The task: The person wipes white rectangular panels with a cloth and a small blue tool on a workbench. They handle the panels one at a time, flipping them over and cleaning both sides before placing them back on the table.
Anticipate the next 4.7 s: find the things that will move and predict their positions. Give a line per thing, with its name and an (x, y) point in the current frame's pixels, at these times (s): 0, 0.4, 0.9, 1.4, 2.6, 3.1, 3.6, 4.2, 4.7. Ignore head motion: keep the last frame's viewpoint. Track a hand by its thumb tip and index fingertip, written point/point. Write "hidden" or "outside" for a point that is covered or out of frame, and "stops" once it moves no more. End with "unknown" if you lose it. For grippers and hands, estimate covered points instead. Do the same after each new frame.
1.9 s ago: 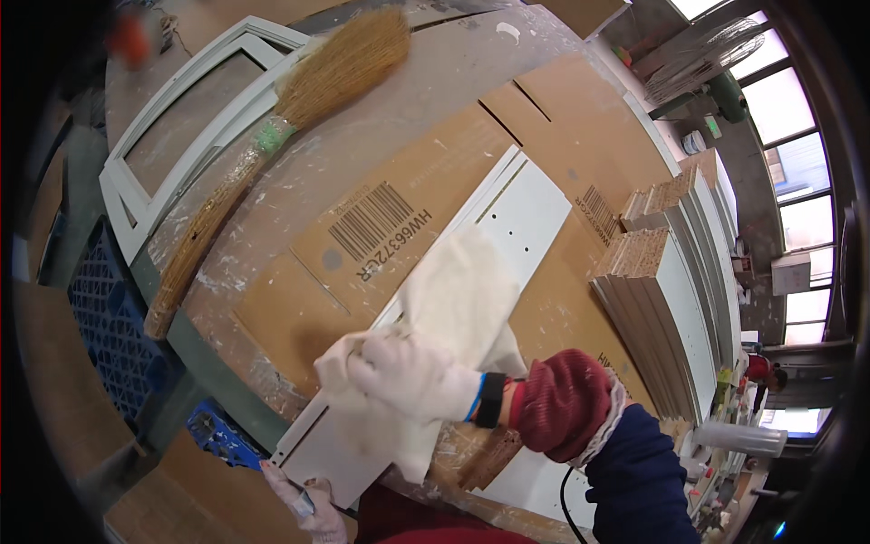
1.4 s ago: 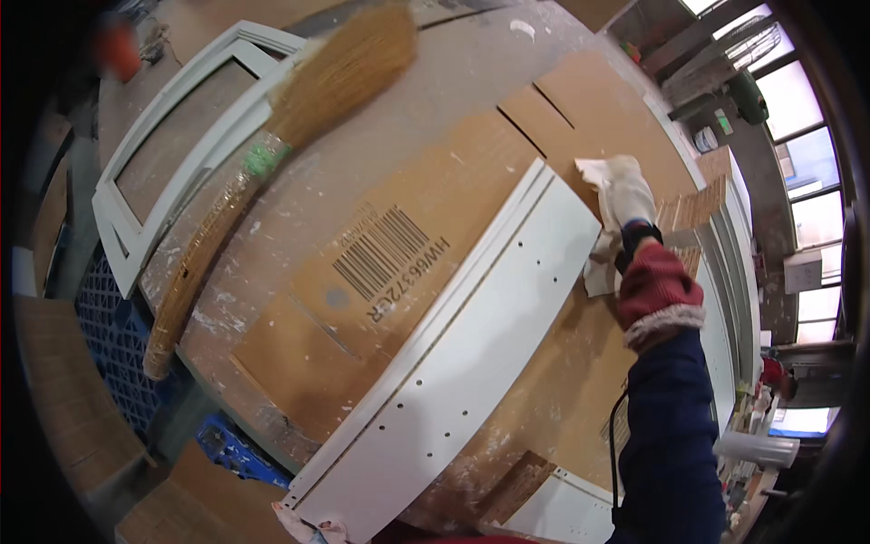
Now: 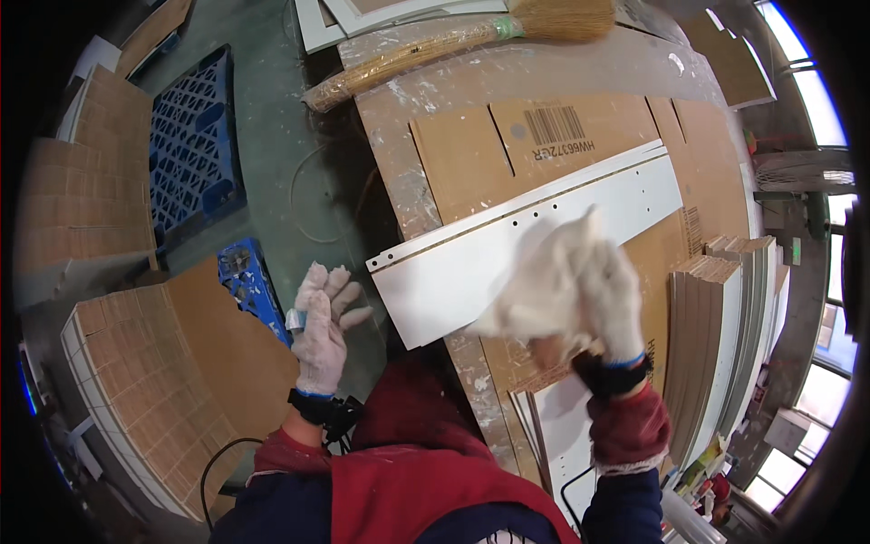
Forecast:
off-white wiping cloth: (544, 286) (492, 329) (654, 414) (643, 448) stops
small blue tool: (295, 320) (307, 305) (332, 279) (497, 381) (517, 362) (547, 429) (550, 518) (599, 506) (601, 507)
white rectangular drilled panel: (565, 442) (565, 442) (565, 442) (565, 442) (564, 460) (579, 488) (579, 489) (569, 477) (569, 477)
left hand: (314, 296)/(321, 266) (325, 280)/(342, 244) (366, 261)/(365, 224) (529, 386)/(532, 347) (538, 377)/(515, 341) (569, 424)/(584, 387) (545, 521)/(579, 500) (535, 491)/(570, 491) (535, 489)/(569, 489)
right hand: (574, 264)/(567, 257) (383, 366)/(375, 360) (688, 442)/(696, 435) outside (572, 514)/(580, 512) (574, 525)/(587, 527) (558, 521)/(568, 511) (601, 512)/(608, 507) (602, 511)/(609, 507)

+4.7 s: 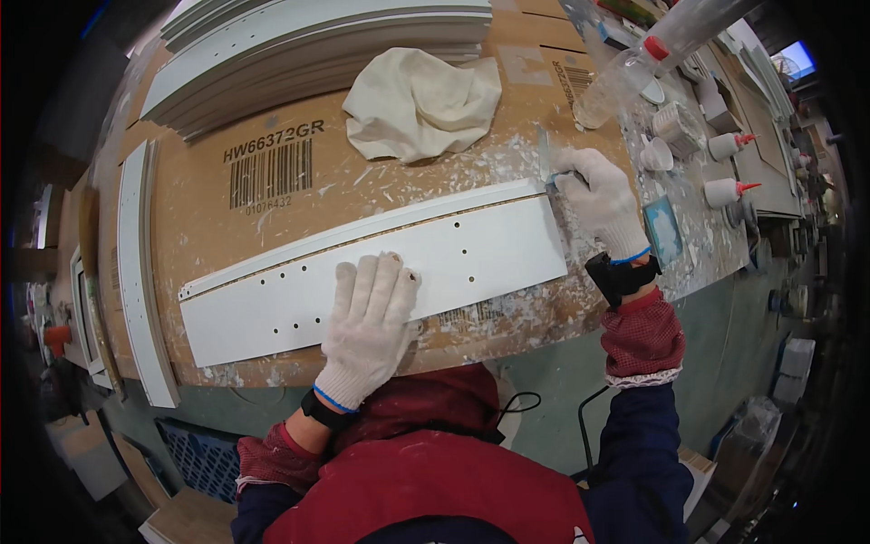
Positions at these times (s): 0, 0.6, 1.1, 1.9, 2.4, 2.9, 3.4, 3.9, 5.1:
off-white wiping cloth: (420, 105) (420, 105) (420, 105) (420, 105) (418, 105) (385, 116) (301, 262) (232, 322) (207, 393)
small blue tool: (555, 180) (556, 178) (556, 177) (468, 266) (215, 390) (224, 372) (227, 384) (220, 379) (198, 417)
white rectangular drilled panel: (378, 275) (380, 276) (379, 274) (354, 279) (276, 302) (285, 296) (279, 307) (337, 283) (251, 310)
left hand: (405, 328)/(406, 277) (401, 327)/(405, 277) (398, 321)/(404, 275) (440, 353)/(440, 325) (233, 369)/(227, 369) (230, 355)/(211, 344) (229, 362)/(214, 346) (221, 356)/(208, 344) (197, 398)/(193, 380)
right hand: (565, 178)/(562, 161) (567, 184)/(561, 166) (567, 181)/(562, 164) (483, 279)/(490, 249) (439, 100)/(466, 69) (408, 114)/(404, 84) (320, 291)/(305, 262) (252, 339)/(243, 313) (221, 402)/(205, 390)

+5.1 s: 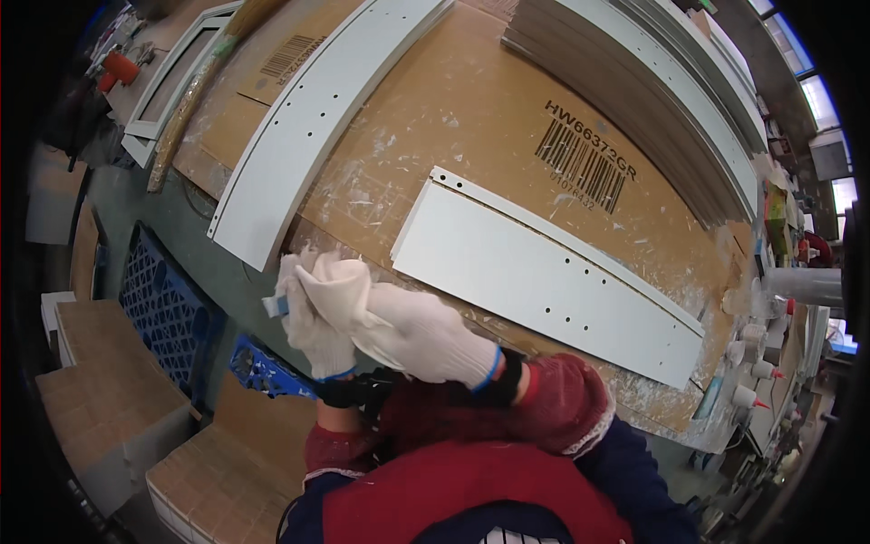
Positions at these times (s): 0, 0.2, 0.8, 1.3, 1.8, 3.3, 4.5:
off-white wiping cloth: (340, 296) (569, 265) (671, 367) (692, 362) (731, 263) (702, 248) (426, 434)
small blue tool: (277, 306) (309, 332) (395, 302) (385, 325) (319, 293) (328, 365) (331, 364)
white rectangular drilled panel: (551, 279) (551, 279) (560, 283) (558, 301) (592, 312) (559, 308) (542, 342)
left hand: (299, 285)/(300, 260) (329, 302)/(326, 285) (407, 285)/(416, 254) (395, 296)/(405, 270) (361, 287)/(356, 251) (359, 352)/(358, 328) (336, 357)/(364, 313)
right hand: (382, 328)/(366, 300) (616, 297)/(614, 268) (676, 386)/(679, 374) (698, 385)/(700, 373) (741, 280)/(743, 268) (699, 265)/(702, 254) (475, 447)/(451, 425)

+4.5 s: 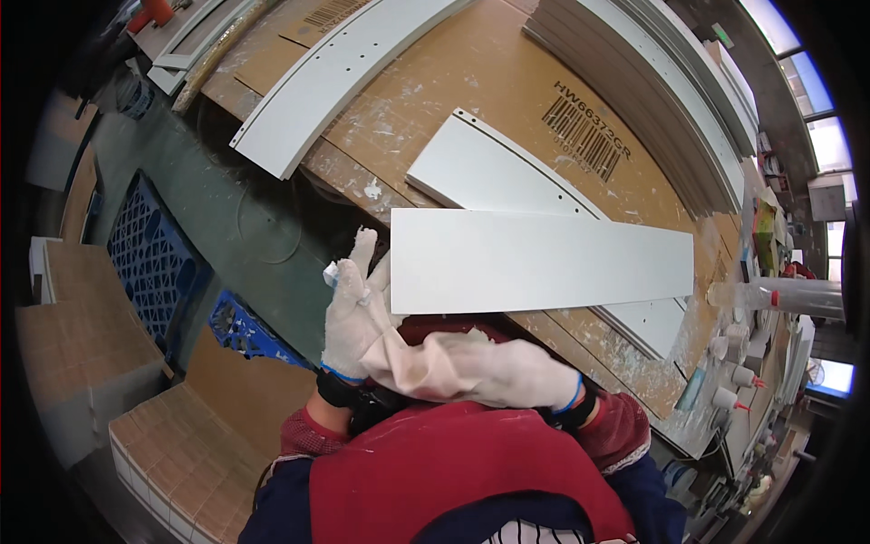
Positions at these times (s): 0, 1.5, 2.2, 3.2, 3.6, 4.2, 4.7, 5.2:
off-white wiping cloth: (421, 360) (644, 158) (654, 167) stops
small blue tool: (333, 275) (307, 314) (477, 238) (479, 191) (481, 185) (474, 190) (520, 277) (553, 347)
white rectangular drilled panel: (551, 261) (518, 243) (539, 243) (524, 242) (524, 242) (526, 245) (577, 252) (599, 259)
left hand: (342, 262)/(374, 233) (335, 288)/(313, 243) (455, 317)/(408, 240) (416, 256)/(391, 231) (415, 255)/(392, 230) (414, 259)/(389, 229) (357, 268)/(336, 230) (400, 255)/(416, 233)
right hand: (468, 387)/(446, 358) (643, 198)/(665, 167) (510, 233)/(491, 208) (492, 176)/(480, 163) (489, 175)/(478, 162) (482, 179)/(476, 173) (504, 192)/(505, 191) (572, 340)/(560, 321)

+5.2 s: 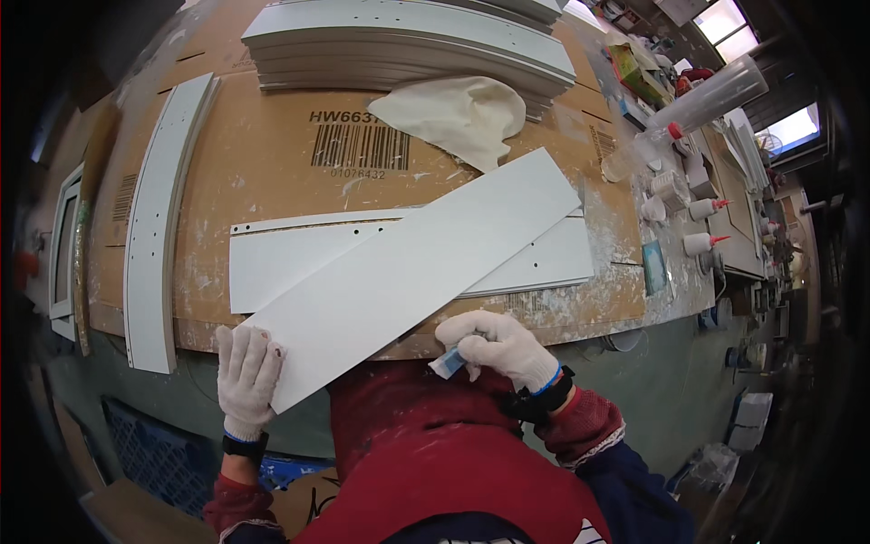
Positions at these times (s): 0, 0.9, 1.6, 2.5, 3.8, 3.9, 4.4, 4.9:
off-white wiping cloth: (455, 118) (455, 118) (455, 118) (455, 118) (455, 118) (455, 118) (440, 119) (436, 135)
small blue tool: (450, 362) (299, 415) (532, 156) (305, 365) (317, 328) (309, 324) (225, 330) (260, 307)
white rectangular drilled panel: (415, 272) (366, 292) (354, 311) (224, 290) (155, 216) stops
white rectangular drilled panel: (319, 249) (319, 249) (319, 249) (319, 249) (319, 249) (319, 249) (401, 267) (406, 256)
left hand: (278, 370)/(273, 350) (255, 439)/(261, 430) (257, 422)/(262, 409) (226, 475)/(230, 441) (369, 351)/(369, 334) (361, 339)/(363, 318) (245, 304)/(241, 298) (261, 302)/(234, 278)
right hand: (461, 345)/(444, 332) (319, 416)/(288, 399) (538, 172)/(528, 168) (324, 370)/(294, 347) (347, 331)/(330, 303) (345, 334)/(321, 299) (459, 132)/(473, 95) (466, 142)/(465, 122)

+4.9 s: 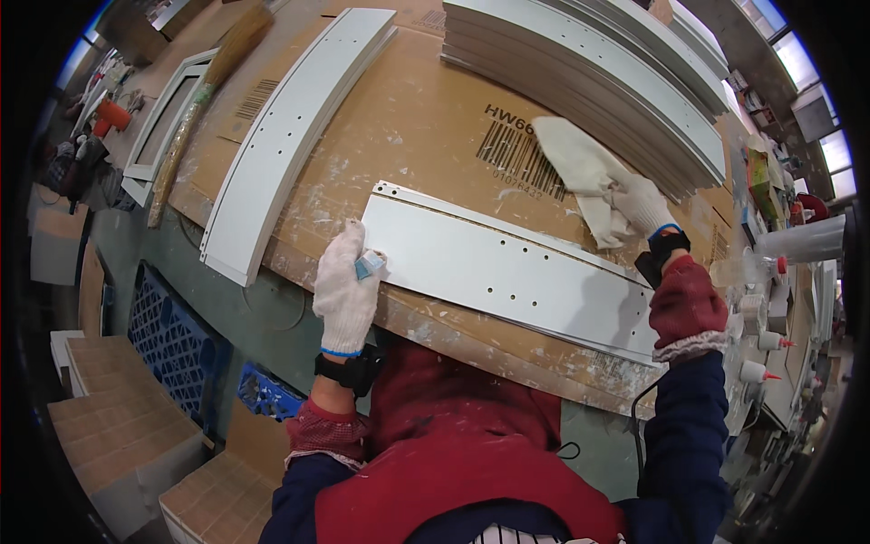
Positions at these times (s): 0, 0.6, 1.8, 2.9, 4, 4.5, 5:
off-white wiping cloth: (587, 174) (573, 267) (354, 302) (695, 286) (513, 271) (554, 232) (597, 204)
small blue tool: (370, 265) (341, 316) (295, 342) (335, 349) (265, 352) (267, 359) (276, 356)
white rectangular drilled panel: (514, 272) (508, 275) (520, 277) (511, 281) (475, 287) (476, 300) (476, 291)
left hand: (373, 261)/(355, 226) (362, 290)/(345, 262) (324, 325)/(324, 301) (350, 332)/(353, 296) (286, 345)/(289, 340) (288, 349)/(292, 345) (301, 346)/(302, 339)
right hand: (614, 195)/(617, 174) (563, 322)/(584, 263) (364, 340)/(356, 304) (687, 282)/(686, 270) (534, 288)/(528, 273) (569, 274)/(573, 243) (598, 234)/(594, 208)

